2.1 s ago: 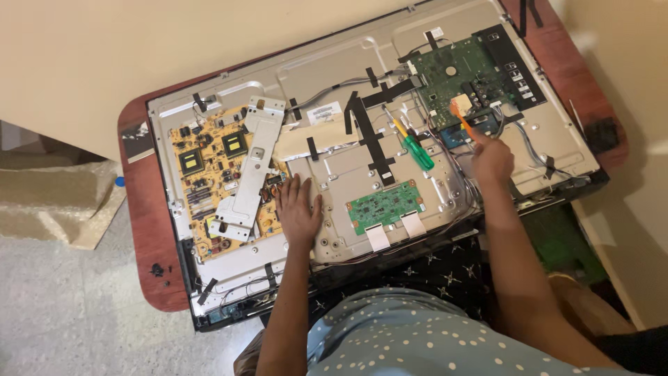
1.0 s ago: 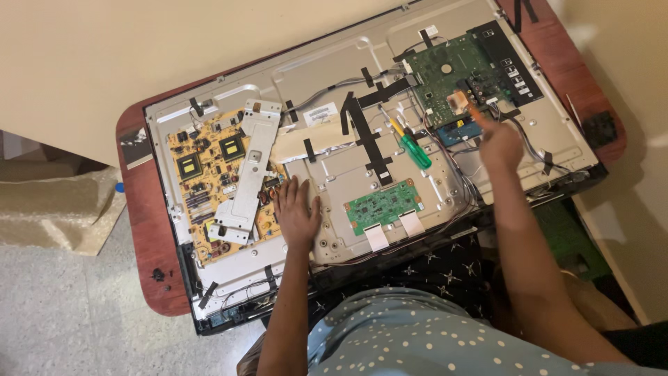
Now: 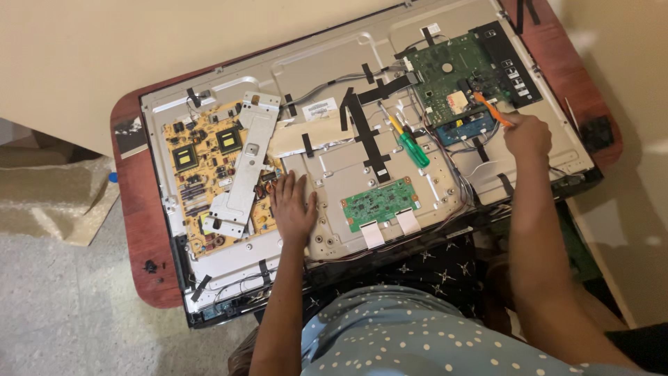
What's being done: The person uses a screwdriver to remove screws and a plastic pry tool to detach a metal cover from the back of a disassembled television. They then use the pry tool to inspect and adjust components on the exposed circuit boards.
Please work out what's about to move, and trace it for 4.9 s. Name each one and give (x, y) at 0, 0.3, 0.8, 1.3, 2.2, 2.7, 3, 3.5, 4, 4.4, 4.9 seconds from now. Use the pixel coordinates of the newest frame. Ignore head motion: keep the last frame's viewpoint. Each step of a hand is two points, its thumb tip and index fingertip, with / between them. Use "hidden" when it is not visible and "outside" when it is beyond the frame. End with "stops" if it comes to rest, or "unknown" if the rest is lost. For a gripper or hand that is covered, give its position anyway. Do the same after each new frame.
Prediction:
orange toothbrush-like plastic tool: (494, 111) (488, 108) (459, 90) (453, 83) (461, 74) (489, 53) (502, 72) (496, 71) (506, 96) (503, 99) (515, 120)
right hand: (507, 127)/(501, 113) (502, 123)/(496, 109) (467, 111)/(461, 96) (461, 94)/(461, 86) (478, 87)/(469, 71) (501, 71)/(493, 55) (516, 79)/(519, 74) (505, 93)/(501, 75) (517, 112)/(516, 97) (512, 119)/(512, 104) (519, 139)/(522, 125)

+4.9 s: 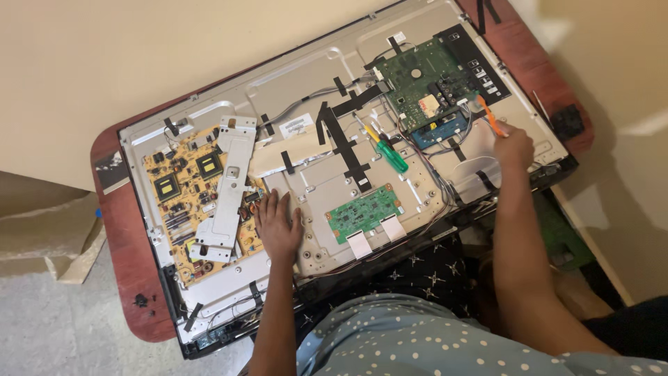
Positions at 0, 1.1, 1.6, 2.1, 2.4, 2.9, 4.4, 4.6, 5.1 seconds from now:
orange toothbrush-like plastic tool: (492, 119) (490, 132) (491, 139) (472, 139) (475, 146) (495, 136) (526, 145) (530, 138) (575, 156)
right hand: (498, 137)/(499, 123) (503, 148)/(501, 133) (503, 156)/(501, 140) (488, 156)/(485, 139) (490, 160)/(482, 144) (505, 155)/(501, 140) (536, 163)/(536, 148) (535, 162)/(536, 148) (570, 164)/(578, 164)

